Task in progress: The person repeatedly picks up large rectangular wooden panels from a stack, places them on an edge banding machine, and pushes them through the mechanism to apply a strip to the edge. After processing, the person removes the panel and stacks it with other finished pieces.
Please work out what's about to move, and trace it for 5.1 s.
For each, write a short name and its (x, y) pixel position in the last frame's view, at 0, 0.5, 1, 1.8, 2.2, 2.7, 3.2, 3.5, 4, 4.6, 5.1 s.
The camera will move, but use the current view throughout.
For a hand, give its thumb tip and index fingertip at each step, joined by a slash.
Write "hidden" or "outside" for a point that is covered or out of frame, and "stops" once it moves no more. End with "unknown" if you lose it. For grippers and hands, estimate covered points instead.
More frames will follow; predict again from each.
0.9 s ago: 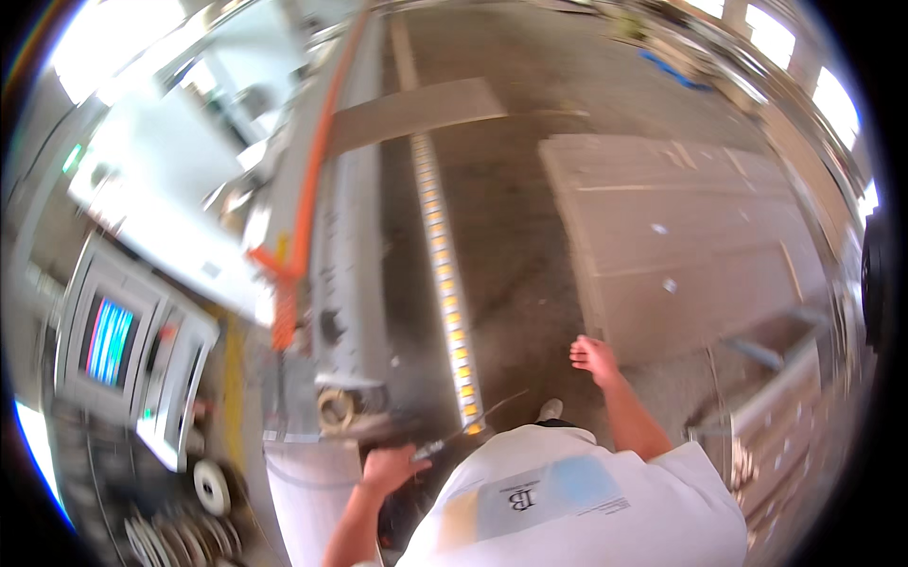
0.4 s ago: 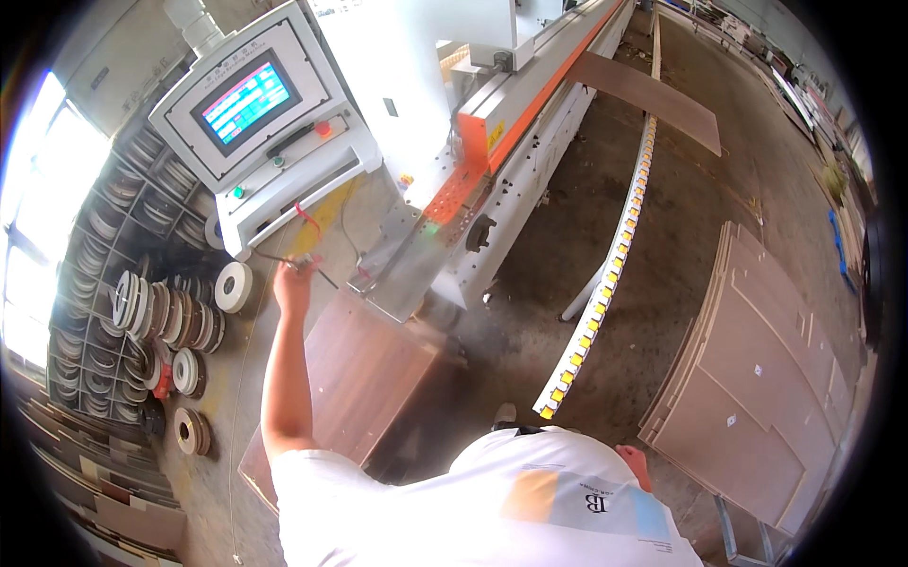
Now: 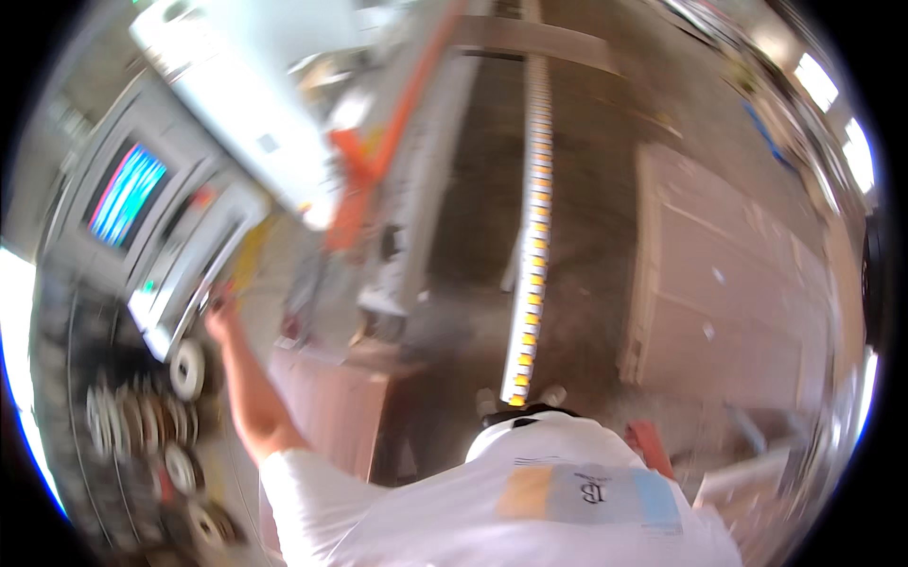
air blow gun with thin nozzle: (220, 295) (266, 291) hidden hidden hidden hidden hidden hidden hidden hidden hidden
bunch of long narrow wooden strips: (738, 251) (738, 251) (738, 251) (738, 251) (748, 255) (751, 255) (730, 259) (722, 256) (727, 256) (743, 266) (749, 340)
left hand: (239, 287)/(233, 289) (385, 282)/(381, 276) (604, 314)/(604, 301) (675, 221)/(683, 198) (674, 218)/(688, 201) (656, 233)/(671, 214) (616, 237)/(620, 213) (619, 230)/(616, 223) (612, 232)/(612, 224) (629, 244)/(628, 236) (652, 372)/(650, 361)
right hand: (633, 428)/(629, 435) (613, 448)/(611, 450) (658, 402)/(651, 405) (636, 409)/(628, 413) (631, 396)/(622, 400) (644, 379)/(636, 384) (652, 364)/(646, 368) (656, 361)/(650, 367) (641, 368)/(635, 374) (637, 384)/(631, 388) (687, 379)/(666, 384)

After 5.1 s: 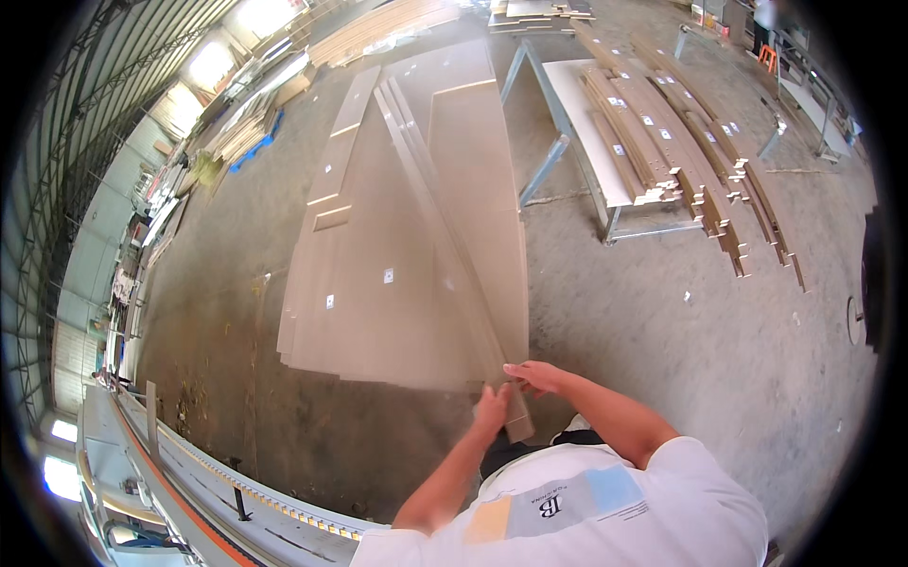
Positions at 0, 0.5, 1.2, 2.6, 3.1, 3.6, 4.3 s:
bunch of long narrow wooden strips: (443, 234) (525, 205) (629, 216) (683, 116) (686, 107) (681, 121) (670, 104)
left hand: (508, 393)/(496, 388) (559, 303)/(566, 310) (580, 223)/(594, 224) (674, 136)/(677, 149) (684, 153)/(679, 158) (629, 272)/(625, 275) (627, 387)/(624, 385)
right hand: (508, 370)/(519, 376) (662, 405)/(670, 390) (747, 435)/(761, 413) (746, 334)/(756, 328) (739, 271)/(747, 269) (732, 261)/(739, 257) (725, 231)/(732, 219)

